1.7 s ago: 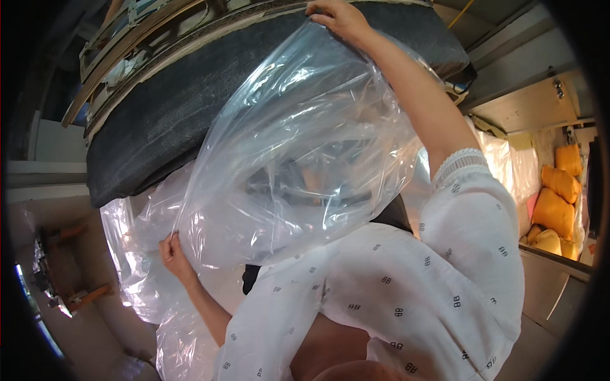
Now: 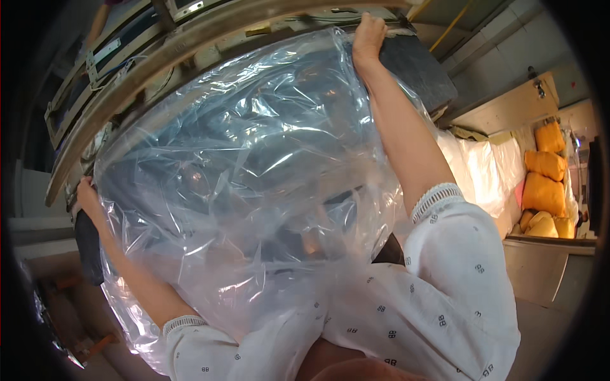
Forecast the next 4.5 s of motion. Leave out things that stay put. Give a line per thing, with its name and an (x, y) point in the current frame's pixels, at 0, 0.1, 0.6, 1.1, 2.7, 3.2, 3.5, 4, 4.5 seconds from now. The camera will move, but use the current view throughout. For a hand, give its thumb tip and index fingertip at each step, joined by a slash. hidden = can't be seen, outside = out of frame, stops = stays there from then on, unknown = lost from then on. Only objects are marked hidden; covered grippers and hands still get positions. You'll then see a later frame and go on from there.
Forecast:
large clear plastic sheet: (243, 171) (242, 174) (278, 212) (351, 268) (284, 252) (320, 236) (342, 177) (309, 177) (273, 182)
left hand: (87, 176)/(88, 177) (90, 174)/(92, 175) (85, 242)/(78, 234) (416, 149)/(416, 134) (116, 329)/(112, 321) (68, 222)/(65, 218) (116, 205)/(112, 201) (80, 266)/(78, 264) (72, 244)/(72, 243)
right hand: (363, 13)/(365, 19) (352, 19)/(361, 25) (387, 81)/(367, 88) (425, 169)/(406, 169) (402, 124)/(398, 129) (557, 164)/(559, 155) (516, 95)/(523, 87) (455, 64)/(463, 56) (418, 57)/(421, 46)

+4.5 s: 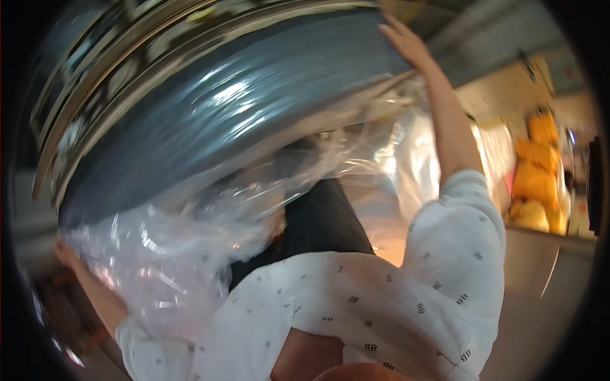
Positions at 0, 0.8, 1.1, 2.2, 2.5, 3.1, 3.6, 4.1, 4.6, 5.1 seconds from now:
large clear plastic sheet: (229, 162) (191, 216) (239, 219) (252, 176) (245, 176) (235, 186) (201, 186) (207, 168) (200, 166) (201, 180)
left hand: (60, 236)/(60, 235) (56, 222)/(57, 224) (65, 188)/(63, 188) (63, 234)/(60, 232) (61, 236)/(59, 237) (64, 298)/(62, 288) (56, 206)/(57, 206) (58, 175)/(60, 174) (62, 175)/(65, 179) (57, 196)/(58, 196)
right hand: (383, 29)/(389, 18) (282, 220)/(267, 213) (522, 159)/(500, 121) (415, 77)/(411, 50) (384, 61)/(380, 44) (344, 32)/(347, 28) outside outside outside outside

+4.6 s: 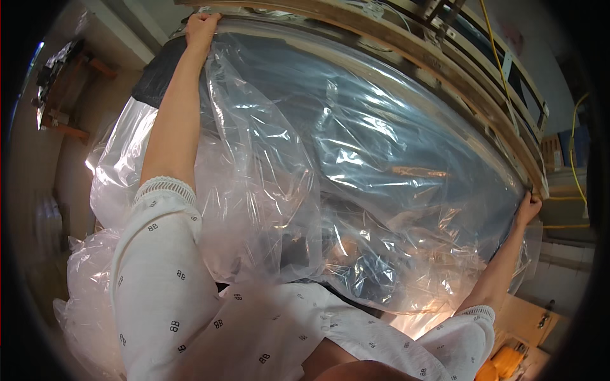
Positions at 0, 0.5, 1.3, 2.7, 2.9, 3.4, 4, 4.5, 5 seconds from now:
large clear plastic sheet: (338, 171) (333, 185) (393, 232) (405, 229) (397, 234) (391, 235) (386, 247) (382, 224) (389, 214)
left hand: (215, 16)/(211, 21) (183, 22)/(182, 23) (218, 33)/(223, 26) (335, 119)/(324, 123) (270, 104)/(263, 109) (242, 147)/(236, 147) (158, 200)/(150, 197) (130, 82)/(136, 72) (173, 69)/(178, 64)
right hand: (529, 190)/(530, 197) (534, 189)/(530, 189) (483, 254)/(492, 244) (495, 212)/(507, 205) (487, 228)/(500, 213) (493, 208)/(504, 191) (488, 190)/(495, 179) (539, 181)/(536, 179) (529, 199)/(530, 192)

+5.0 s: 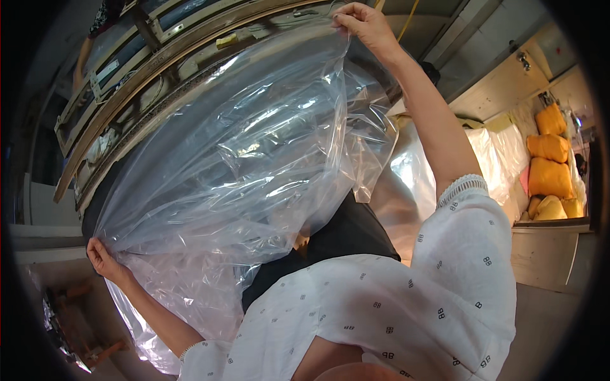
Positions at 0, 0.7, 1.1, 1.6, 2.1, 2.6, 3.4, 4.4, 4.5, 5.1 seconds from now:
large clear plastic sheet: (248, 171) (228, 174) (224, 171) (222, 171) (224, 170) (229, 219) (260, 175) (267, 188) stops
large clear plastic sheet: hidden hidden hidden hidden hidden (149, 320) (149, 319) (144, 345) (142, 353) (175, 356)
left hand: (95, 241)/(95, 237) (100, 173)/(101, 174) (103, 159)/(102, 165) (97, 172)/(97, 175) (84, 210)/(84, 206) (161, 292)/(153, 291) (136, 265)/(134, 276) (145, 350)/(142, 345) (151, 359)/(148, 348) (160, 330)/(154, 321)
right hand: (340, 17)/(335, 13) (326, 23)/(327, 23) (325, 22)/(331, 20) (332, 17)/(343, 16) (312, 47)/(314, 40) (320, 45)/(312, 36) (344, 43)/(334, 34) (109, 242)/(111, 241) (111, 300)/(116, 300) (189, 339)/(184, 336)

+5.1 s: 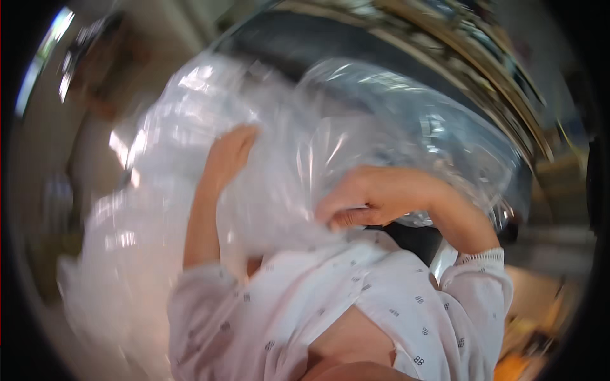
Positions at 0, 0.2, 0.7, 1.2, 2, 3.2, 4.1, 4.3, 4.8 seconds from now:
large clear plastic sheet: (410, 138) (410, 138) (410, 138) (410, 138) (410, 138) (410, 138) (363, 163) (412, 172) (419, 177)
large clear plastic sheet: (262, 167) (339, 175) (533, 277) (474, 314) (516, 292) (502, 311) (473, 259) (467, 260) (467, 261)
left hand: (244, 134)/(246, 123) (315, 149)/(324, 150) (468, 305)/(504, 286) (535, 288)/(541, 274) (553, 109)/(557, 101) (519, 250)/(517, 247) (290, 152)/(290, 147) (417, 108)/(417, 104) (496, 157)/(492, 154)
right hand: (343, 178)/(332, 170) (384, 53)/(363, 77) (522, 294)/(525, 274) outside (535, 333)/(537, 332) (521, 305)/(541, 299) (441, 242)/(444, 237) (439, 253)/(442, 246) (441, 259)/(446, 253)

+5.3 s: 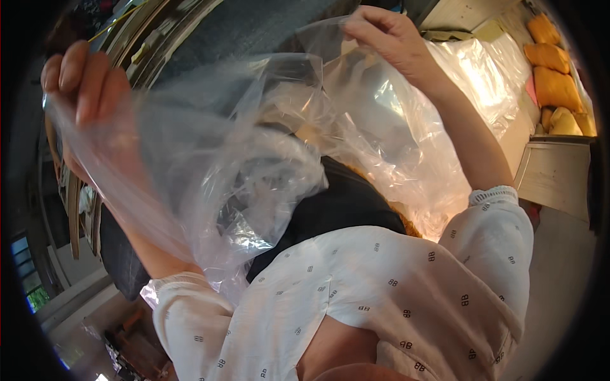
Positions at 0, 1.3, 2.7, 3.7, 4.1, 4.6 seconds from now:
large clear plastic sheet: (229, 181) (198, 263) stops
large clear plastic sheet: (362, 124) (315, 165) (276, 172) (296, 116) (279, 112) (285, 122)
left hand: (105, 61)/(107, 39) (80, 122)/(83, 110) (102, 273)/(105, 272) (110, 272)/(108, 272) (113, 276)/(112, 277) (113, 274)/(114, 277)
right hand: (356, 30)/(358, 43) (414, 151)/(410, 151) (379, 143)/(384, 125) outside outside outside

